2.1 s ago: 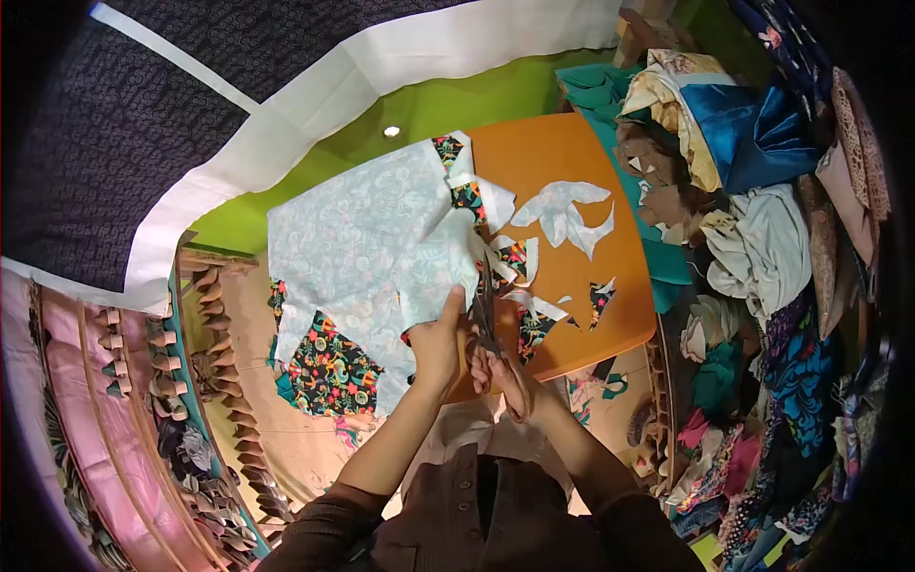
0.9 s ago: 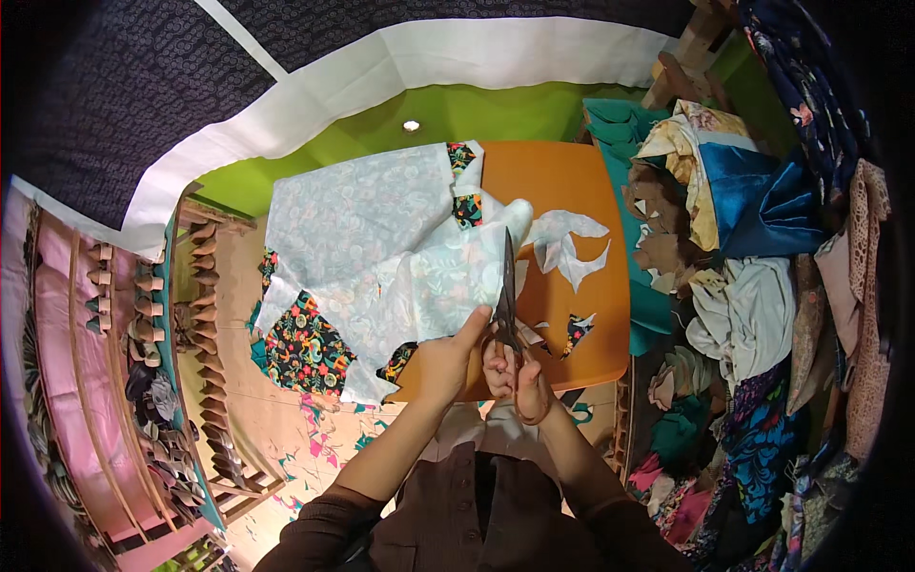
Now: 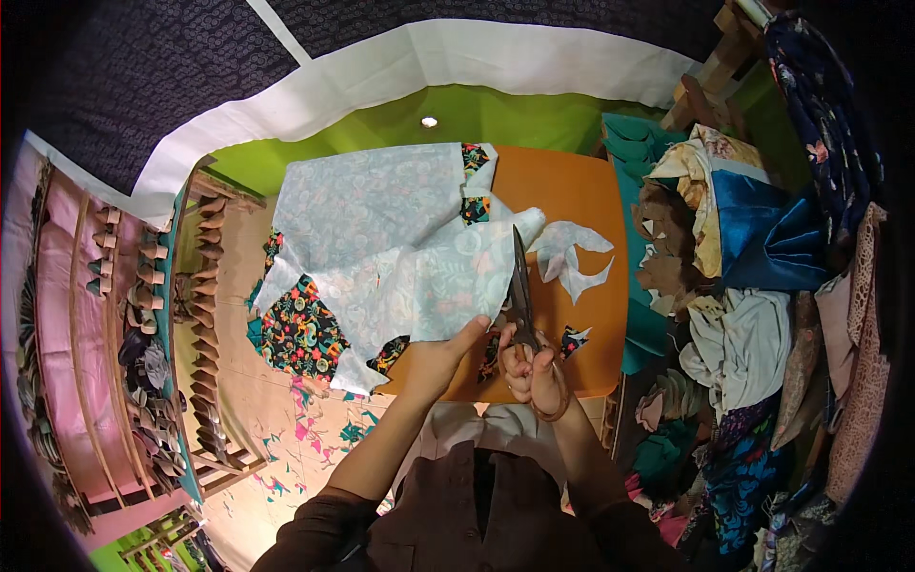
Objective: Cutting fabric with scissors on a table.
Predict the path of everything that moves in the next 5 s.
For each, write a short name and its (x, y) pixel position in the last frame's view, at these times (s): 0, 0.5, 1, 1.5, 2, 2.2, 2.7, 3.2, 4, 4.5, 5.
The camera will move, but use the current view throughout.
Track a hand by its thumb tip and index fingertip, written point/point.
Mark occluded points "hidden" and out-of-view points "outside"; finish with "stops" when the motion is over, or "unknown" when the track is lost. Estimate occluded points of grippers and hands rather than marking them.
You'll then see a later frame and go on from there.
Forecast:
large metal scissors: (526, 326) (542, 329) (555, 334) (538, 336) (560, 311) (560, 312) (569, 296) (550, 294) (556, 319) (523, 388) (510, 373)
floral fabric with white reverse: (389, 257) (386, 261) (386, 262) (381, 259) (387, 259) (384, 260) (385, 267) (375, 270) (371, 271) (373, 269) (377, 265)
left hand: (482, 318)/(462, 299) (483, 335)/(454, 296) (471, 346)/(435, 283) (444, 296)/(447, 272) (512, 294)/(512, 301) (493, 263)/(494, 272) (461, 311)/(464, 291) (397, 315)/(445, 298) (469, 334)/(473, 328) (464, 324)/(457, 321) (470, 328)/(461, 327)
right hand: (552, 352)/(503, 345) (577, 349)/(522, 351) (589, 349)/(542, 359) (560, 354)/(530, 365) (565, 309)/(547, 328) (567, 309)/(545, 329) (556, 294)/(547, 303) (512, 303)/(533, 296) (514, 328)/(533, 324) (556, 391)/(507, 402) (542, 379)/(490, 382)

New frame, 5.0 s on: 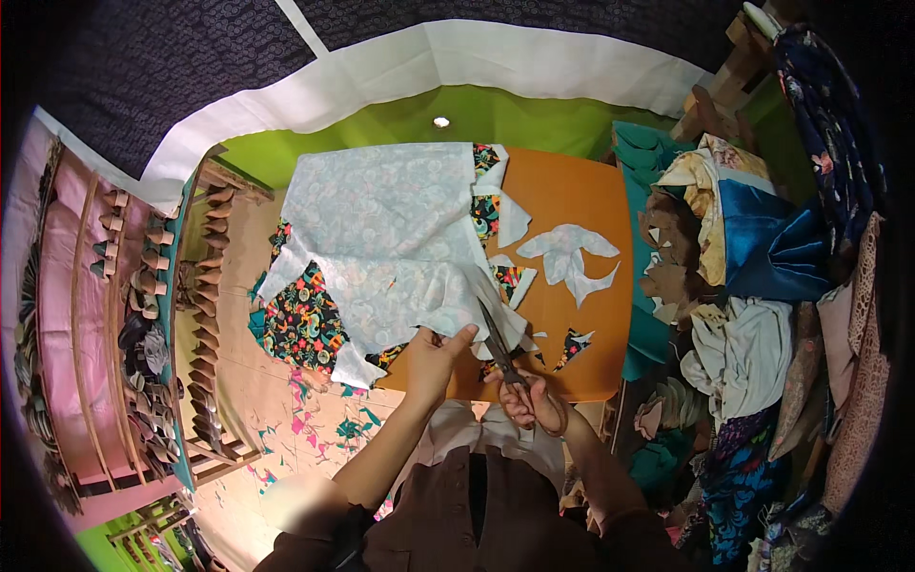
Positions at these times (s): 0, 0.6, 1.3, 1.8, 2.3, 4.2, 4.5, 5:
large metal scissors: (512, 372) (512, 381) (515, 389) (524, 377) (519, 383) (518, 383) (512, 377) (500, 386)
left hand: (474, 325)/(464, 324) (483, 358)/(465, 331) (474, 391)/(468, 373) (453, 346)/(445, 341) (464, 360)/(451, 332) (452, 348)/(440, 352) (466, 355)/(442, 362) (453, 356)/(456, 353)
right hand: (544, 379)/(491, 381) (550, 389)/(494, 391) (549, 405)/(503, 405) (545, 377)/(512, 393) (528, 385)/(520, 402) (512, 386)/(511, 387) (534, 383)/(500, 394) (500, 401)/(488, 400)

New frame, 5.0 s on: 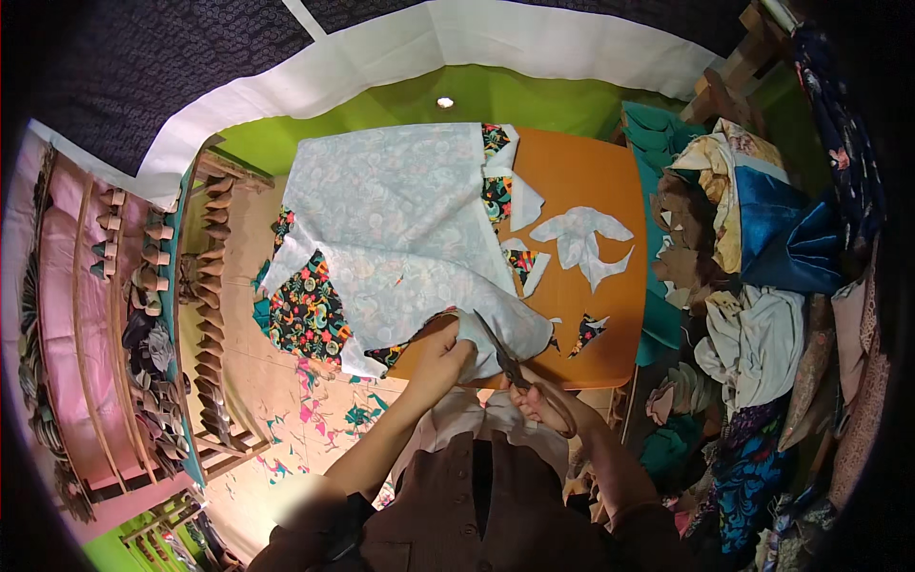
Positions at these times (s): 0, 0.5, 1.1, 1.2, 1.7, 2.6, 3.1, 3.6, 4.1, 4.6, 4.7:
left hand: (467, 345)/(471, 341) (461, 331)/(470, 341) (458, 328)/(461, 319) (451, 328)/(458, 321) (449, 304)/(453, 343) (468, 323)/(446, 300) (464, 328)/(458, 309) (473, 325)/(465, 318) (467, 318)/(472, 320) (480, 325)/(480, 325) (480, 325)/(480, 322)
right hand: (516, 390)/(504, 388) (518, 385)/(495, 382) (524, 384)/(503, 373) (522, 372)/(507, 374) (518, 385)/(501, 378) (526, 382)/(484, 384) (542, 386)/(489, 390) stops

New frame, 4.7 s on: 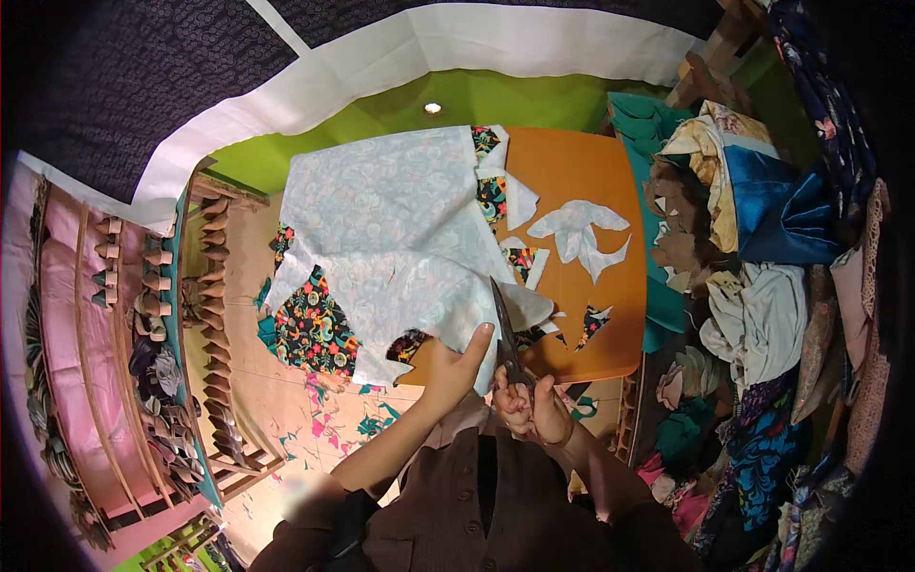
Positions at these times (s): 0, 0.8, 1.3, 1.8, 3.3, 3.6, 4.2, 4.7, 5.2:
large metal scissors: (513, 363) (514, 360) (520, 367) (522, 367) (531, 354) (529, 353) (534, 359) (536, 356) (534, 350)
left hand: (487, 325)/(486, 322) (487, 334)/(491, 339) (485, 338)/(484, 327) (480, 344)/(476, 344) (478, 293)/(479, 290) (476, 292)/(482, 290) (462, 295)/(466, 285) (491, 318)/(488, 329) (496, 325)/(496, 344)
right hand: (550, 377)/(500, 386) (549, 372)/(499, 382) (548, 384)/(509, 389) (561, 381)/(512, 388) (522, 375)/(523, 359) (567, 372)/(514, 375) (584, 353)/(529, 387) (582, 364)/(531, 380) (573, 362)/(521, 370)

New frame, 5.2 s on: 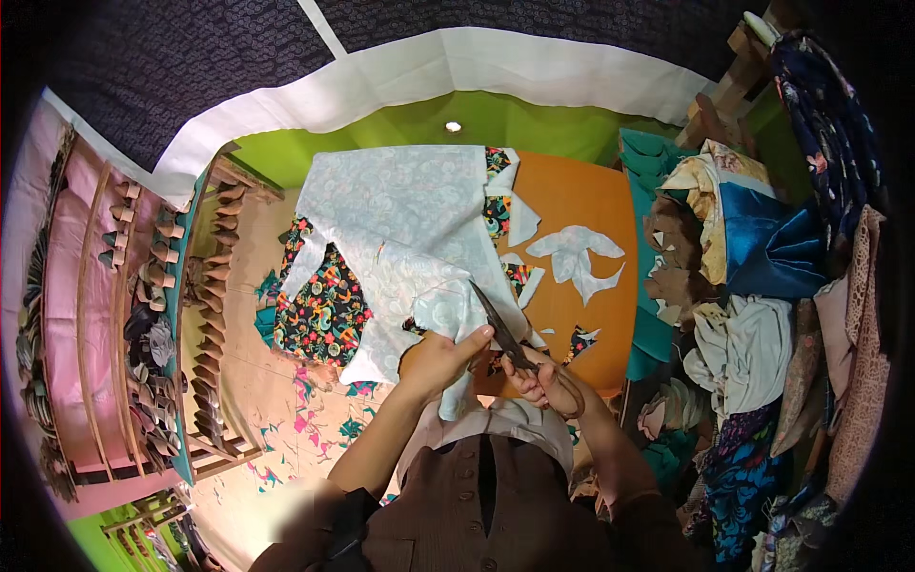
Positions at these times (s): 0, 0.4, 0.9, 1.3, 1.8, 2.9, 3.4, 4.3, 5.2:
large metal scissors: (518, 353) (516, 351) (515, 348) (515, 348) (524, 350) (541, 353) (539, 348) (521, 349) (519, 324)
left hand: (485, 327)/(483, 346) (486, 328)/(485, 350) (494, 328)/(493, 342) (488, 327)/(481, 350) (490, 339)/(487, 347) (469, 346)/(461, 336) (469, 341)/(468, 322) (438, 359)/(455, 318) (463, 309)/(483, 312)
right hand: (553, 366)/(504, 374) (548, 366)/(505, 370) (554, 360)/(499, 365) (550, 359)/(504, 369) (552, 370)/(522, 368) (545, 380)/(548, 370) (541, 349)/(544, 361) (537, 365)/(528, 373) (536, 320)/(514, 349)

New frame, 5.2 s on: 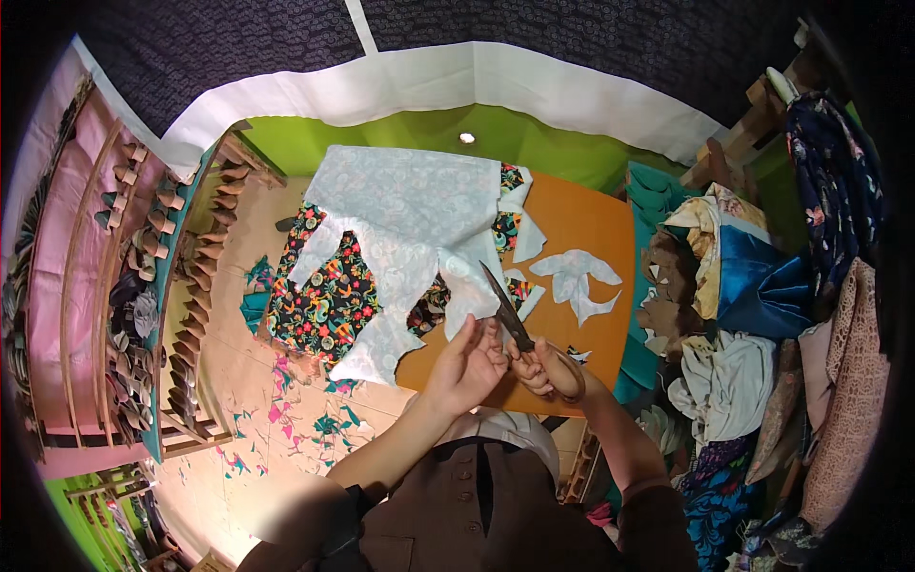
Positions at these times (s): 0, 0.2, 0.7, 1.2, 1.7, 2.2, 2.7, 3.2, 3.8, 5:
large metal scissors: (523, 337) (525, 339) (519, 349) (516, 351) (519, 351) (518, 347) (506, 342) (507, 338) (519, 339) (493, 339)
left hand: (471, 316)/(490, 322) (472, 311)/(479, 311) (483, 313)/(478, 306) (468, 328)/(462, 327) (463, 333)/(464, 329) (451, 318)/(447, 312) (448, 312)/(442, 308) (443, 307)/(437, 303) (478, 310)/(467, 311) (455, 298)/(451, 302)
right hand: (542, 335)/(515, 361) (545, 341)/(519, 362) (540, 368)/(509, 357) (528, 367)/(504, 365) (515, 354)/(514, 366) (530, 358)/(512, 370) (521, 359)/(491, 354) (509, 349)/(499, 352) (543, 350)/(507, 355) (520, 346)/(473, 351)

